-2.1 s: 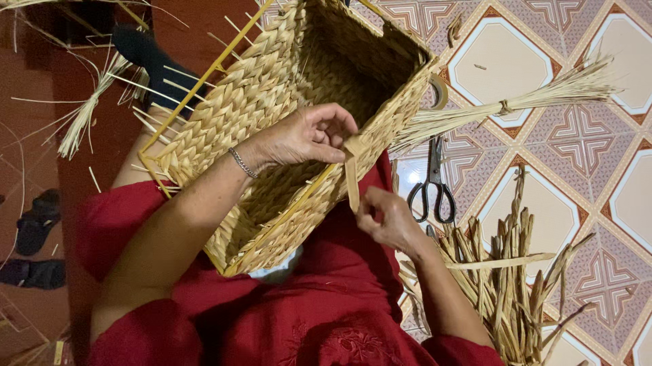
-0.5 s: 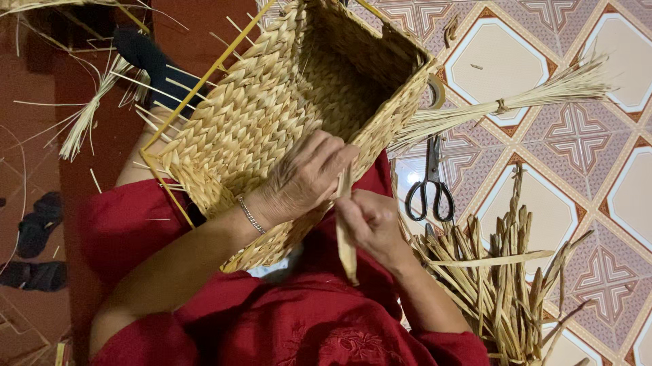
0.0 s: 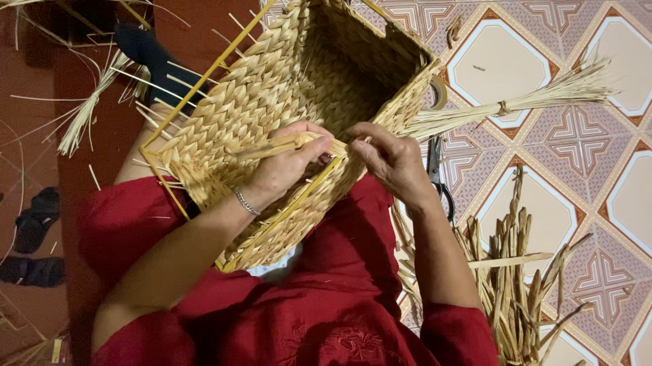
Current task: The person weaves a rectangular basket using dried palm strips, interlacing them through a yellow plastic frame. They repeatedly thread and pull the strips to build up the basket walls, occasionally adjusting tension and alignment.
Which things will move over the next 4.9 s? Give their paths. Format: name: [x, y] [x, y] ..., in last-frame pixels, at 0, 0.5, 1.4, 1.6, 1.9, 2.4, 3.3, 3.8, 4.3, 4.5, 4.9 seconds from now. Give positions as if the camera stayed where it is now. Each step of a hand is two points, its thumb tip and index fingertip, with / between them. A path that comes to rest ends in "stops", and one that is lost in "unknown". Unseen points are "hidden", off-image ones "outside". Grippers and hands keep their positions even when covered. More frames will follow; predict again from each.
flat dried palm strip: [290, 145] [289, 111] [312, 124] [317, 130] [315, 131] [319, 133] [321, 137] [346, 176] [349, 190] [348, 184] [343, 192]
left hand: [328, 140]/[331, 138] [304, 106]/[292, 81] [294, 123]/[307, 128] [314, 139]/[320, 123] [324, 149]/[323, 135] [332, 155]/[331, 140] [332, 157]/[340, 139] [333, 156]/[339, 151] [345, 178]/[347, 147] [328, 176]/[338, 146] [322, 182]/[332, 149]
right hand: [353, 147]/[352, 136] [349, 138]/[352, 137] [344, 163]/[369, 117] [345, 162]/[369, 116] [346, 161]/[366, 120] [346, 162]/[368, 122] [343, 169]/[357, 159] [368, 209]/[371, 210] [349, 221]/[352, 194] [346, 198]/[344, 198] [338, 208]/[339, 225]

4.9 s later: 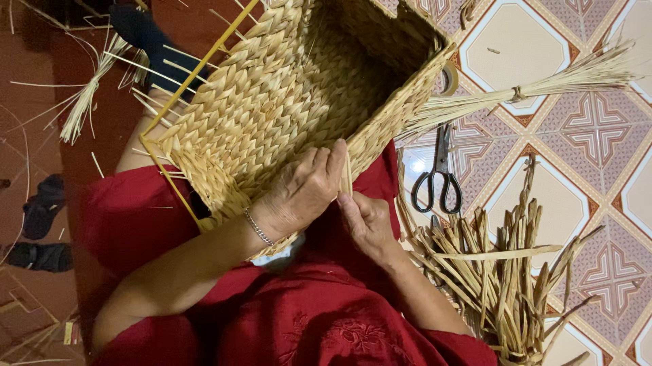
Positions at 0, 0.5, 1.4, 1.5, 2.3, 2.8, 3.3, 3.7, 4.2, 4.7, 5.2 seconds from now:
flat dried palm strip: [347, 181] [347, 184] [298, 131] [310, 138] [315, 147] [318, 142] [318, 146] [334, 155] [343, 191] [339, 182] [349, 185]
left hand: [327, 171]/[337, 137] [340, 165]/[340, 138] [302, 129]/[262, 68] [301, 138]/[289, 91] [315, 152]/[318, 138] [327, 156]/[328, 143] [319, 159]/[335, 140] [327, 157]/[335, 148] [332, 173]/[334, 154] [325, 177]/[322, 168] [330, 178]/[340, 154]
right hand: [342, 198]/[343, 215] [346, 204]/[351, 219] [340, 161]/[355, 121] [339, 163]/[357, 119] [339, 163]/[357, 122] [339, 164]/[359, 122] [343, 164]/[370, 133] [341, 172]/[348, 171] [346, 213]/[355, 203] [338, 197]/[351, 207] [352, 208]/[362, 218]

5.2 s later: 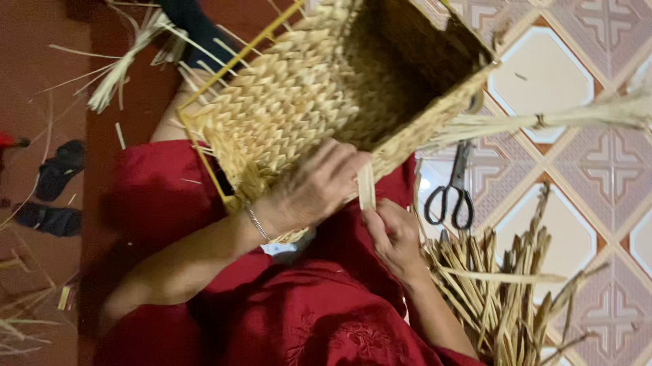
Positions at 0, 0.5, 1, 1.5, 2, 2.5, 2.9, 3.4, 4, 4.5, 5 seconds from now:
rectangular woven basket with yellow frame: [334, 114] [338, 106] [336, 103] [332, 110] [332, 112] [333, 110] [332, 108] [332, 109] [333, 114] [339, 107] [348, 119]
flat dried palm strip: [366, 188] [340, 140] [348, 147] [337, 147] [345, 151] [348, 153] [348, 155] [352, 159] [354, 199] [361, 164] [380, 176]
left hand: [350, 177]/[364, 155] [349, 140]/[354, 129] [325, 145]/[340, 127] [321, 140]/[329, 135] [346, 161]/[352, 147] [355, 167]/[358, 153] [354, 168]/[355, 158] [349, 157]/[353, 150] [346, 190]/[352, 169] [352, 163]/[350, 151] [372, 176]/[369, 160]
right hand: [366, 210]/[374, 222] [375, 160]/[376, 141] [367, 155]/[370, 144] [361, 174]/[373, 171] [361, 172]/[372, 172] [361, 172]/[371, 171] [361, 174]/[369, 168] [362, 181]/[366, 179] [358, 216]/[364, 217] [365, 172]/[368, 187] [379, 187]/[384, 206]

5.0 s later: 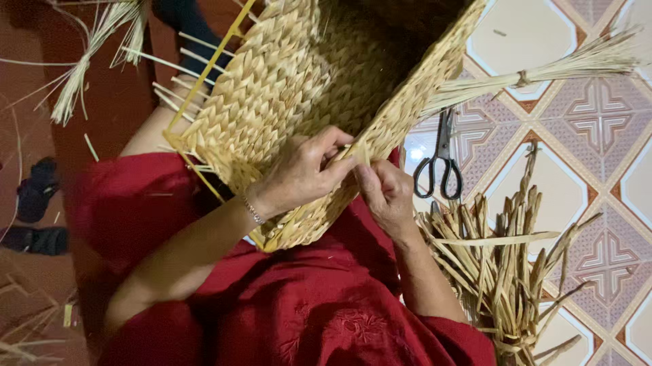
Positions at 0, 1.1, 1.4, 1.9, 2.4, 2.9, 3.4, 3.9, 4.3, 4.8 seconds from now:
flat dried palm strip: [363, 157] [322, 118] [334, 132] [335, 133] [343, 136] [346, 133] [348, 155] [355, 174] [359, 165] [361, 157]
left hand: [352, 158]/[348, 142] [330, 124]/[326, 101] [327, 137]/[327, 96] [324, 136]/[327, 127] [340, 149]/[340, 129] [341, 149]/[349, 122] [340, 156]/[345, 137] [346, 160]/[357, 139] [336, 164]/[342, 139] [347, 161]/[344, 158]
right hand: [362, 168]/[370, 186] [361, 138]/[362, 118] [356, 147]/[365, 112] [355, 155]/[370, 111] [355, 157]/[386, 115] [354, 161]/[363, 151] [355, 179]/[363, 180] [365, 186]/[368, 182] [381, 187]/[378, 190] [363, 170]/[368, 184]

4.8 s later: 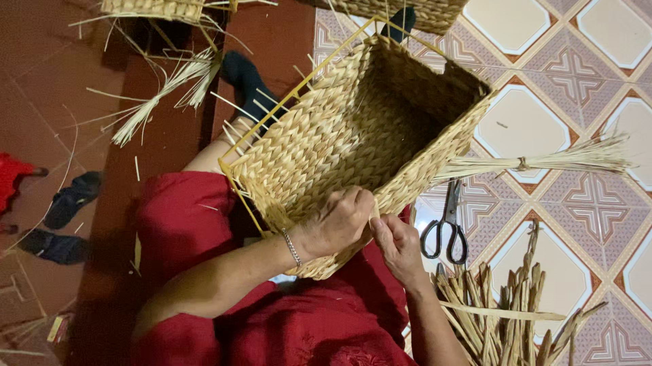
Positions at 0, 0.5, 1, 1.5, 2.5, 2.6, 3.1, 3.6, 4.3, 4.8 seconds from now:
rectangular woven basket with yellow frame: [354, 150] [357, 149] [357, 148] [354, 148] [354, 152] [359, 152] [365, 145] [366, 146] [369, 141] [369, 152]
flat dried palm strip: [375, 210] [379, 212] [372, 200] [344, 190] [362, 200] [364, 200] [382, 191] [384, 195] [388, 217] [380, 220]
left hand: [364, 211]/[361, 207] [373, 206]/[371, 202] [360, 197]/[342, 211] [352, 196]/[353, 177] [358, 200]/[363, 190] [359, 199]/[364, 191] [377, 195]/[383, 187] [376, 200]/[382, 195] [381, 211]/[377, 206] [362, 224]/[363, 212]
right hand: [376, 222]/[379, 236] [382, 227]/[383, 237] [395, 208]/[394, 195] [369, 204]/[383, 176] [367, 211]/[390, 179] [370, 212]/[392, 179] [384, 206]/[398, 197] [385, 209]/[390, 209] [391, 227]/[395, 226] [376, 222]/[378, 234]

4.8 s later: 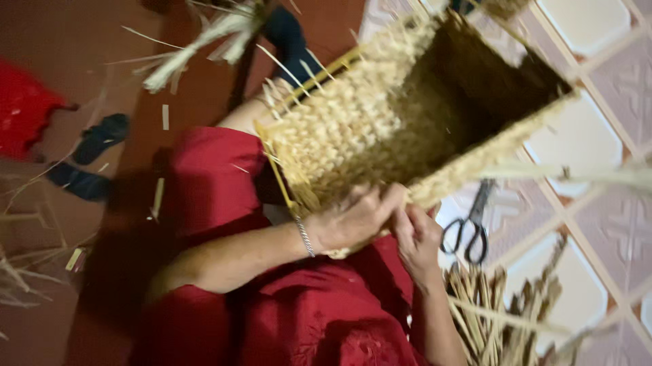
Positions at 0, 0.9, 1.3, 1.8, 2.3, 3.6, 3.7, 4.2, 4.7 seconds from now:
rectangular woven basket with yellow frame: [405, 137] [394, 138] [391, 136] [393, 135] [393, 136] [394, 137] [393, 138] [373, 142] [360, 137]
flat dried palm strip: [404, 209] [389, 211] [383, 191] [388, 190] [383, 191] [379, 200] [379, 205] [354, 196] [328, 186]
left hand: [385, 210]/[390, 198] [370, 215]/[377, 201] [377, 182]/[370, 195] [379, 188]/[385, 180] [367, 184]/[376, 181] [368, 201]/[371, 197] [367, 207]/[374, 191] [361, 205]/[368, 184] [323, 180]/[323, 174]
right hand: [399, 210]/[399, 222] [383, 219]/[387, 236] [403, 196]/[408, 177] [383, 203]/[408, 171] [382, 205]/[408, 172] [380, 209]/[388, 208] [376, 213]/[386, 212] [360, 212]/[369, 212] [323, 216]/[369, 193]

